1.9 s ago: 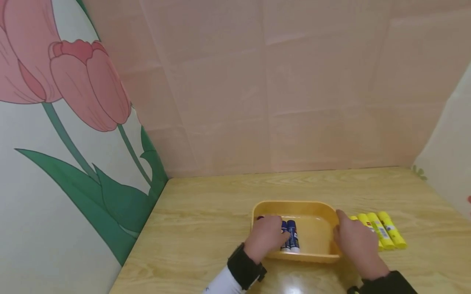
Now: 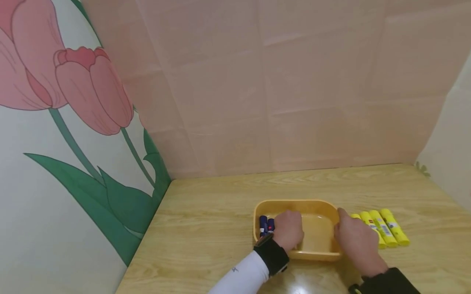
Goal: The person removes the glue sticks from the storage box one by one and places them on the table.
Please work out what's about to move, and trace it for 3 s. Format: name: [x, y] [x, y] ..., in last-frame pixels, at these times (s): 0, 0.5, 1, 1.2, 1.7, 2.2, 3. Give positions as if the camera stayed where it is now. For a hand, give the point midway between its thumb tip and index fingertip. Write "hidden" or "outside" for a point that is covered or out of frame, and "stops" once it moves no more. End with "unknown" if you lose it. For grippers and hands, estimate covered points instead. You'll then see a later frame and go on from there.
blue glue stick: hidden hidden [298, 230] [297, 228] [296, 225] [291, 220] [278, 213]
left hand: [310, 229] [311, 230] [312, 227] [312, 225] [312, 221] [306, 212] [293, 202]

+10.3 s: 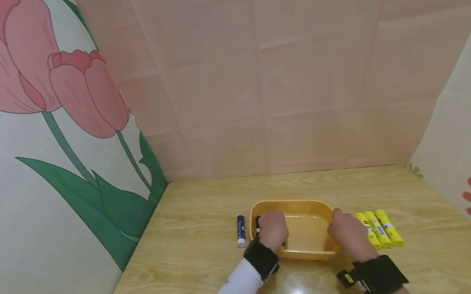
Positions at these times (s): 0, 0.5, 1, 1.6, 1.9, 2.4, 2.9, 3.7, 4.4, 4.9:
blue glue stick: hidden hidden hidden [283, 228] [282, 224] [275, 218] [267, 218] [256, 220] [240, 220] [230, 222]
left hand: [294, 230] [295, 225] [295, 222] [295, 219] [295, 216] [289, 208] [283, 207] [273, 208] [255, 208] [244, 212]

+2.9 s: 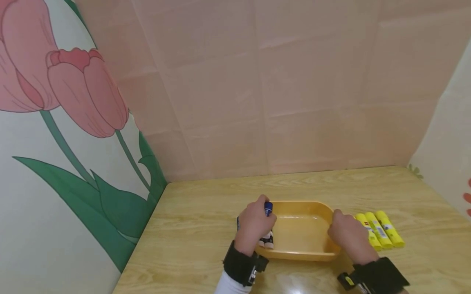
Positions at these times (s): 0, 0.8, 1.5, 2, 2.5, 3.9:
blue glue stick: [267, 219] [256, 220] [240, 220] [231, 223] [228, 229] [232, 231]
left hand: [283, 208] [273, 209] [255, 208] [244, 212] [241, 221] [244, 220]

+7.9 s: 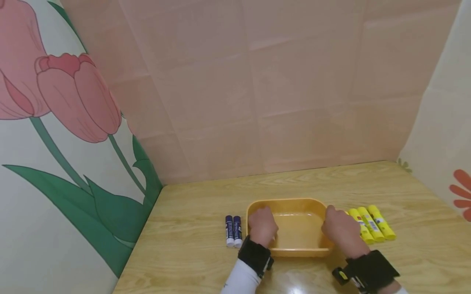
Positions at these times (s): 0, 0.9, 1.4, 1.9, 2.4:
left hand: [283, 223] [282, 219] [282, 216] [283, 211] [281, 210]

